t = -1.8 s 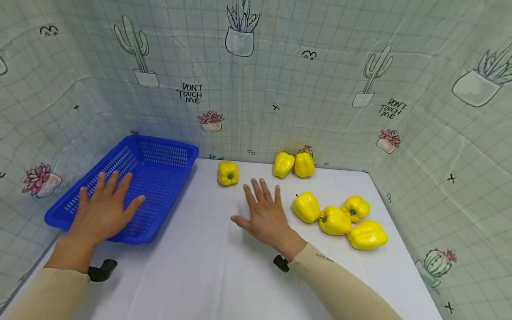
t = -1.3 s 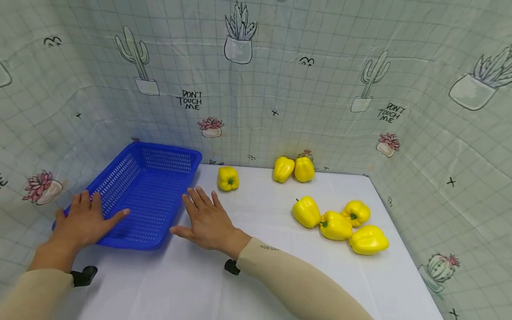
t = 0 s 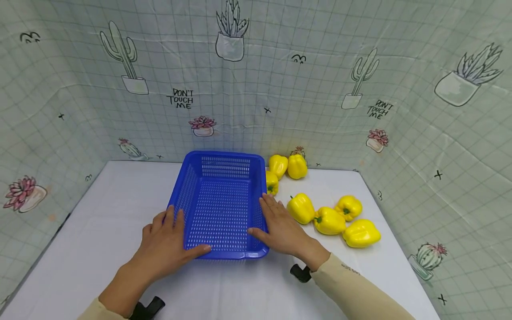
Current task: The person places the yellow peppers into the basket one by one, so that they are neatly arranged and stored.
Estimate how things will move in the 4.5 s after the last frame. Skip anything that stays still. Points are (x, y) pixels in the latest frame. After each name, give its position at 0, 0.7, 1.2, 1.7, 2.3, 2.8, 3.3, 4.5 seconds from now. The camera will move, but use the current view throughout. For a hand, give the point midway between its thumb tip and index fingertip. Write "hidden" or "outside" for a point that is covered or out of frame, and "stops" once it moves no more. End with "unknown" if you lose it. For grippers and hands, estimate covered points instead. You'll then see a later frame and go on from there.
blue plastic basket: (220, 205) (217, 210) (217, 212) (210, 211) (211, 211) (210, 210) (210, 211) hidden
left hand: (198, 228) (185, 234) (181, 235) (175, 233) stops

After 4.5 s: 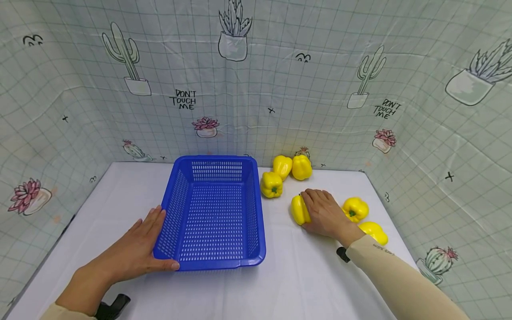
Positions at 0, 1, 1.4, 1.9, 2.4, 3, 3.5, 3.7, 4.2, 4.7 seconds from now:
blue plastic basket: hidden (213, 212) (215, 212) (215, 212) (206, 211) (198, 213) (212, 207) (219, 208) (225, 211) (226, 212)
right hand: (303, 208) (301, 207) (296, 203) (274, 197) (258, 219) (258, 207) (266, 227) (267, 239) (273, 245) (308, 203)

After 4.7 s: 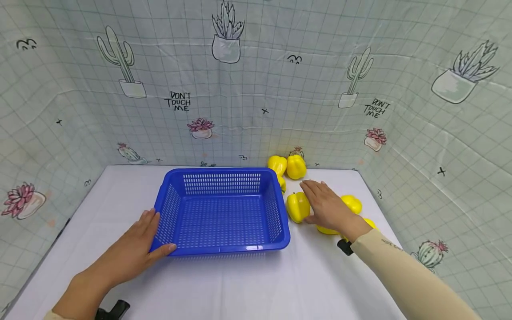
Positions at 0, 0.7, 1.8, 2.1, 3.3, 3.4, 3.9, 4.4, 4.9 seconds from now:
yellow bell pepper: (298, 207) (296, 204) (197, 182) (191, 193) (188, 201) stops
right hand: (303, 202) (300, 202) (207, 183) (200, 193) (195, 202) (194, 202) (193, 201) (237, 176) (314, 199)

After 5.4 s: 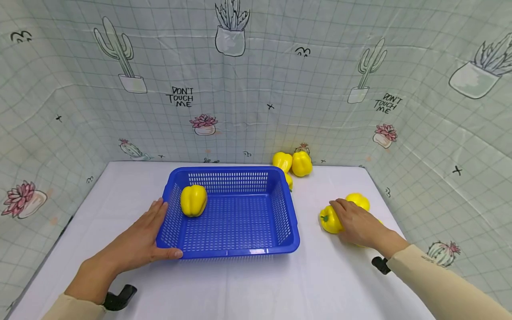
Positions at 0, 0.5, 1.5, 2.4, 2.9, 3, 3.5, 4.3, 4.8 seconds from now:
yellow bell pepper: (331, 220) (325, 210) (324, 212) (324, 208) (318, 191) (316, 186) (267, 163) (221, 191) (219, 197)
right hand: (336, 216) (326, 208) (326, 208) (325, 205) (321, 191) (318, 186) (271, 163) (226, 192) (224, 198)

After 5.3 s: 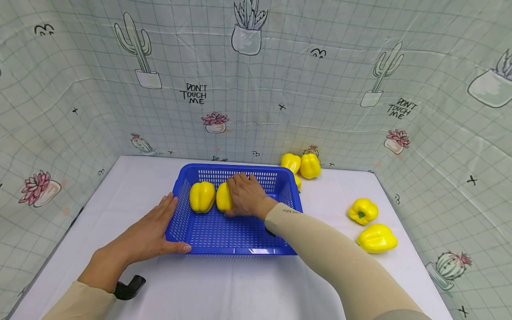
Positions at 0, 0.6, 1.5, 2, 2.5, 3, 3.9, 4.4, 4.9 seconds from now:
yellow bell pepper: (377, 238) (377, 238) (377, 238) (379, 242) (379, 240) (379, 240) (379, 239) (372, 232) (360, 223)
right hand: (231, 198) (232, 195) (324, 193) (369, 227) (373, 238) (373, 237) (372, 237) (365, 228) (355, 219)

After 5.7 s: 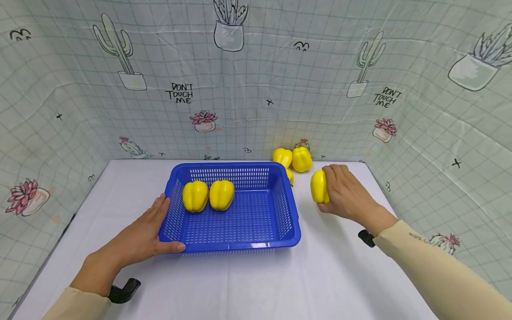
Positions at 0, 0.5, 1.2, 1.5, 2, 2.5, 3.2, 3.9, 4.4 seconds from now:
yellow bell pepper: (321, 187) (274, 172) (245, 180) (241, 188) (241, 195) stops
right hand: (322, 188) (275, 172) (247, 182) (244, 189) (245, 196) (247, 197) (250, 193) (246, 192) (276, 167)

